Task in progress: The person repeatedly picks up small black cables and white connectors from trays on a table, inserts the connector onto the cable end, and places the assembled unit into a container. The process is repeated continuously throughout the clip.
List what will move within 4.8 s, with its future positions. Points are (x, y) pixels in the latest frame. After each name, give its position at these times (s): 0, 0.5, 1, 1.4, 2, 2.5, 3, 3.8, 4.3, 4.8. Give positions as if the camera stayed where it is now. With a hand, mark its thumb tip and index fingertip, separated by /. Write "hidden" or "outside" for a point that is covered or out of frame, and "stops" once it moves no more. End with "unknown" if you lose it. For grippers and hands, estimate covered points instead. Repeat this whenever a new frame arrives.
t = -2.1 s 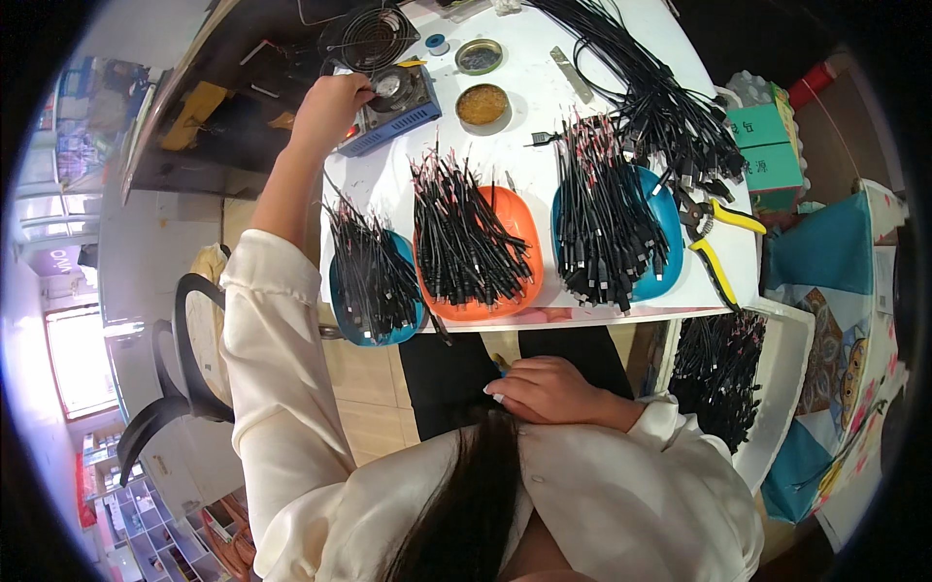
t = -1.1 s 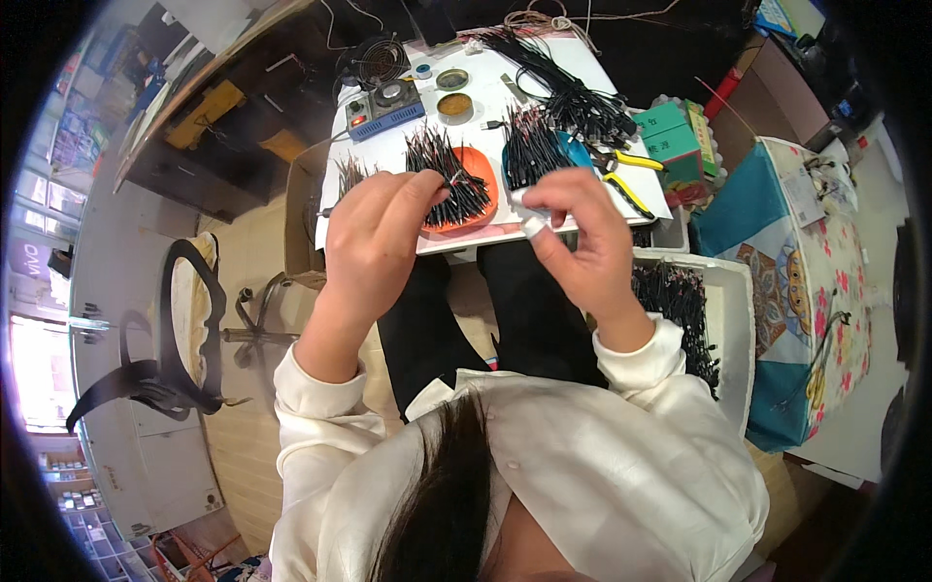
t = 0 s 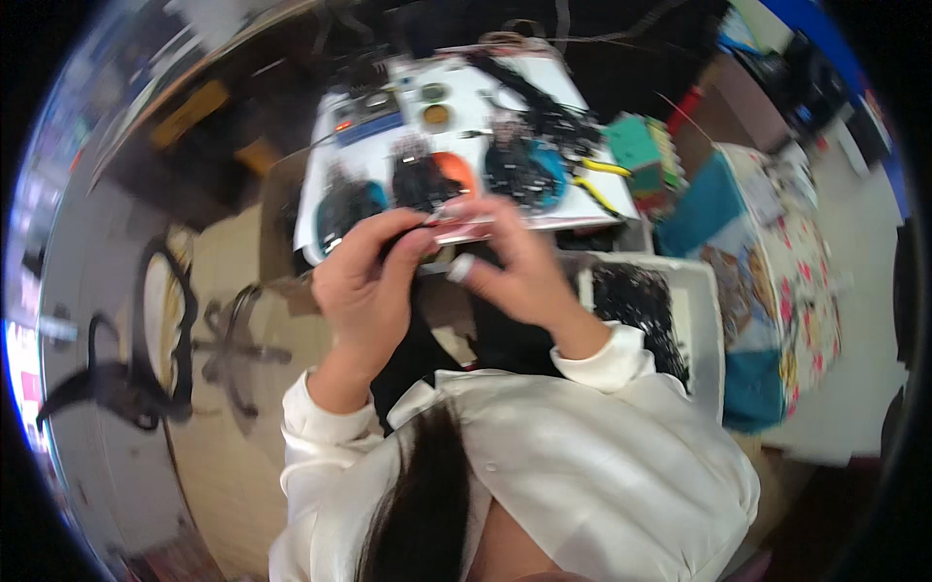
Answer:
black multi-connector cable bundle: (435, 220) (746, 329) (641, 300) hidden hidden hidden hidden hidden hidden hidden
black multi-connector cable bundle: hidden hidden hidden hidden hidden (338, 164) (402, 261) (467, 267) (465, 281) (473, 292)
short black cable: hidden hidden hidden hidden (436, 186) (434, 175) (441, 238) hidden hidden hidden
left hand: (427, 236)/(423, 216) (599, 288)/(602, 254) (457, 293)/(464, 283) (366, 188)/(356, 194) (369, 187)/(361, 191) (344, 167)/(341, 171) (384, 213)/(400, 206) (464, 273)/(466, 264) (452, 271)/(466, 277) (463, 287)/(480, 296)
right hand: (459, 265)/(456, 221) (729, 342)/(716, 344) (634, 311)/(643, 318) (483, 220)/(493, 220) (434, 193)/(444, 191) (430, 184)/(435, 184) (455, 266)/(460, 261) (485, 269)/(487, 258) (477, 270)/(474, 264) (483, 282)/(482, 275)

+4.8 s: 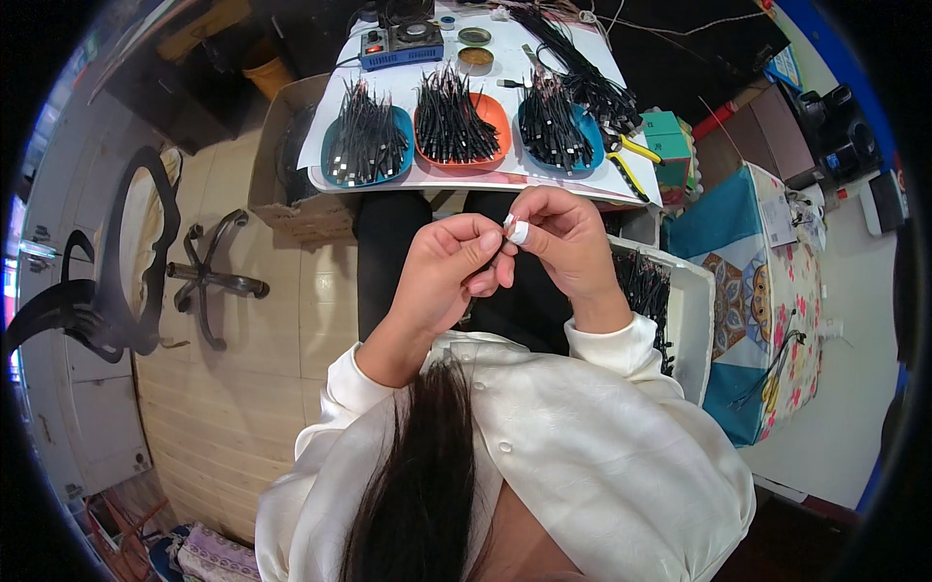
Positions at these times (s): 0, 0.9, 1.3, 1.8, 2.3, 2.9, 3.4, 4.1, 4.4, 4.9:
black multi-connector cable bundle: (501, 240) (495, 201) (490, 206) (487, 209) (483, 212) (496, 208) (502, 217) (506, 216) stops
short black cable: hidden hidden hidden (573, 124) (573, 125) (501, 253) hidden hidden hidden hidden
left hand: (491, 232)/(508, 246) (493, 210)/(504, 210) (487, 214)/(498, 214) unknown
right hand: (515, 231)/(514, 224) (572, 122)/(576, 116) (558, 119)/(567, 126) (573, 122)/(579, 126) (575, 120)/(581, 122) (504, 238)/(501, 230) (523, 217)/(520, 208) stops

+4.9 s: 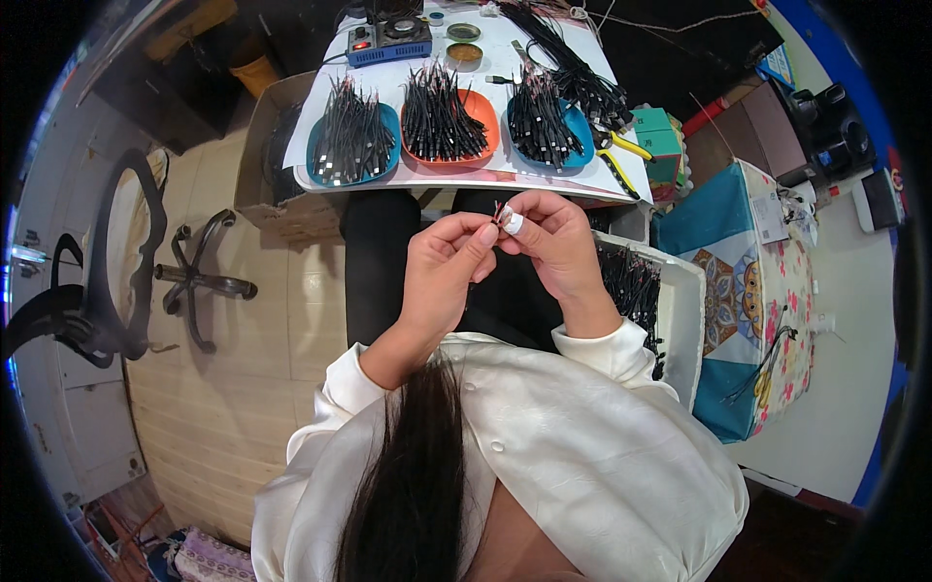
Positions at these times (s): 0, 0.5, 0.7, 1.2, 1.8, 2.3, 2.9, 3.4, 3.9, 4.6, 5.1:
black multi-connector cable bundle: (497, 220) (498, 224) (497, 225) (503, 236) (506, 245) (476, 214) (461, 209) (432, 142) (465, 239) (453, 204) (440, 199)
long black USB cable: hidden hidden hidden hidden hidden hidden (615, 95) (429, 279) (487, 198) (483, 191) hidden
left hand: (489, 227)/(503, 225) (489, 228)/(503, 227) (489, 228)/(503, 228) (491, 237)/(506, 244) (499, 255)/(511, 252) (477, 223)/(488, 226) (459, 203)/(477, 202) (431, 143)/(452, 143) (460, 243)/(482, 238) (450, 211)/(464, 193) (435, 212)/(451, 193)
right hand: (510, 221)/(504, 212) (516, 224)/(510, 218) (513, 224)/(506, 217) (521, 230)/(510, 229) (514, 232)/(504, 226) (578, 91)/(579, 92) (610, 67)/(612, 80) (433, 317)/(439, 307) (511, 185)/(505, 170) (502, 186)/(499, 168) (465, 198)/(461, 183)

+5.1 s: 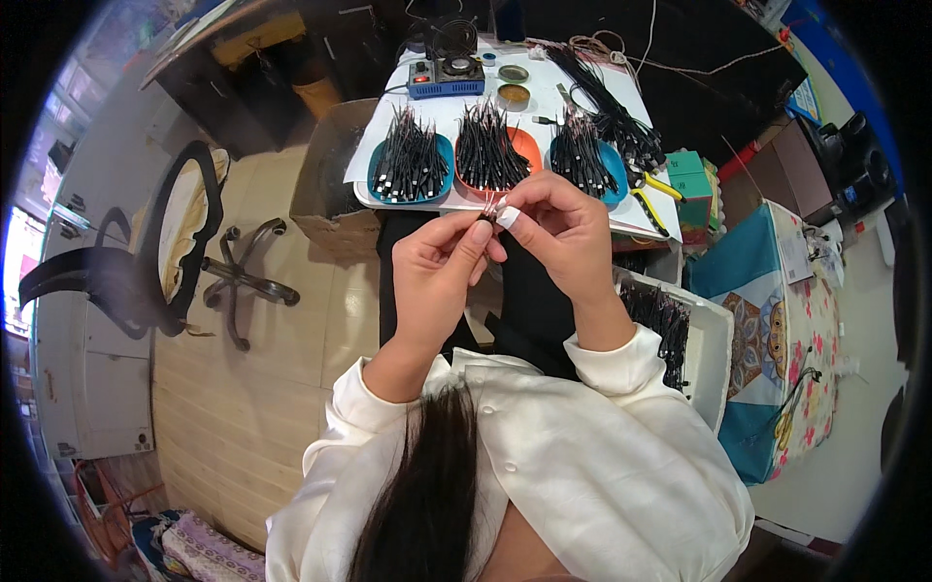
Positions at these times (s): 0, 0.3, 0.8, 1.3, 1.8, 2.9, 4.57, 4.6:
black multi-connector cable bundle: (486, 215) (497, 230) (514, 254) (512, 254) (511, 269) (523, 298) (517, 325) (517, 325)
left hand: (482, 225)/(496, 211) (491, 238)/(507, 233) (508, 262)/(521, 262) (506, 262)/(516, 262) (506, 278)/(512, 281) (510, 311)/(516, 300) (508, 327)/(516, 327) (508, 326)/(516, 327)
right hand: (508, 216)/(505, 203) (523, 223)/(512, 211) (529, 241)/(514, 241) (520, 238)/(505, 229) (518, 256)/(522, 267) (539, 302)/(541, 293) (533, 321)/(531, 303) (531, 324)/(531, 308)

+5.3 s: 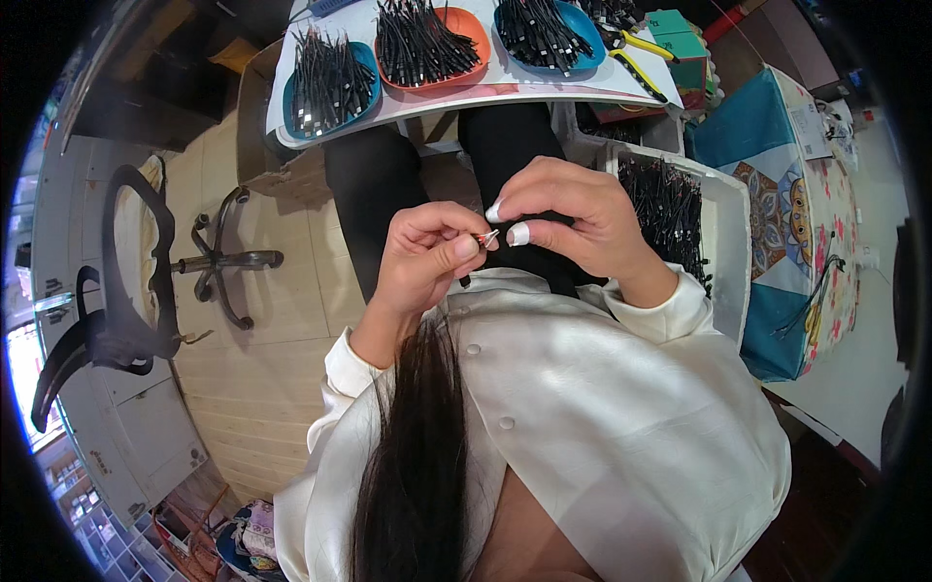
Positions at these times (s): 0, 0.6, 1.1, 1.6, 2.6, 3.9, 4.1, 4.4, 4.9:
black multi-connector cable bundle: (482, 240) (501, 252) (492, 244) (485, 263) (484, 231) (349, 34) (348, 33) (350, 35) (318, 26)
left hand: (468, 245)/(482, 236) (488, 254)/(493, 246) (485, 248)/(495, 239) (465, 254)/(488, 259) (475, 241)/(480, 223) outside outside outside outside
right hand: (520, 234)/(505, 213) (515, 247)/(505, 246) (510, 244)/(511, 239) (508, 254)/(505, 235) (498, 237)/(502, 219) (463, 201)/(458, 189) stops

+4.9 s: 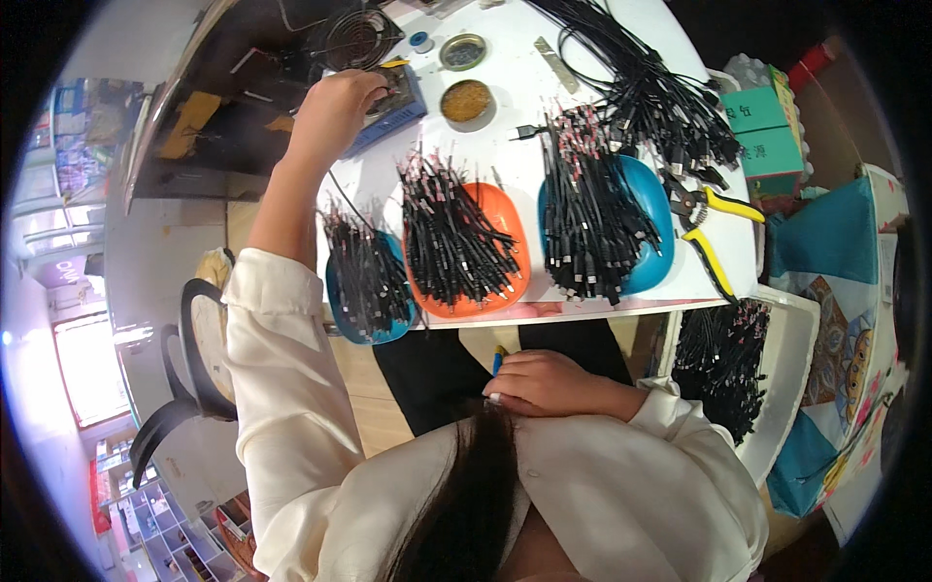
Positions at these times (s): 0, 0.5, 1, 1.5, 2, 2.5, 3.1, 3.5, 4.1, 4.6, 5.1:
black multi-connector cable bundle: (341, 189) (327, 193) (327, 192) (329, 193) (415, 328) outside (722, 354) hidden hidden hidden hidden
short black cable: hidden hidden hidden hidden hidden hidden hidden hidden (484, 195) (473, 228) (477, 269)
left hand: (379, 93)/(382, 85) (349, 101)/(351, 95) (354, 98)/(354, 93) (354, 95)/(354, 89) (386, 333)/(381, 322) outside/(652, 556) (481, 371)/(491, 357) (374, 252)/(366, 254) (386, 238)/(378, 244) (384, 230)/(379, 236) (388, 231)/(378, 235)
right hand: (500, 402)/(497, 392) (500, 398)/(496, 389) (502, 399)/(497, 389) (499, 394)/(496, 385) (503, 396)/(494, 352) outside (718, 358)/(728, 364) (545, 301)/(559, 293) (481, 232)/(499, 225) (474, 255)/(490, 249) (474, 269)/(488, 263)

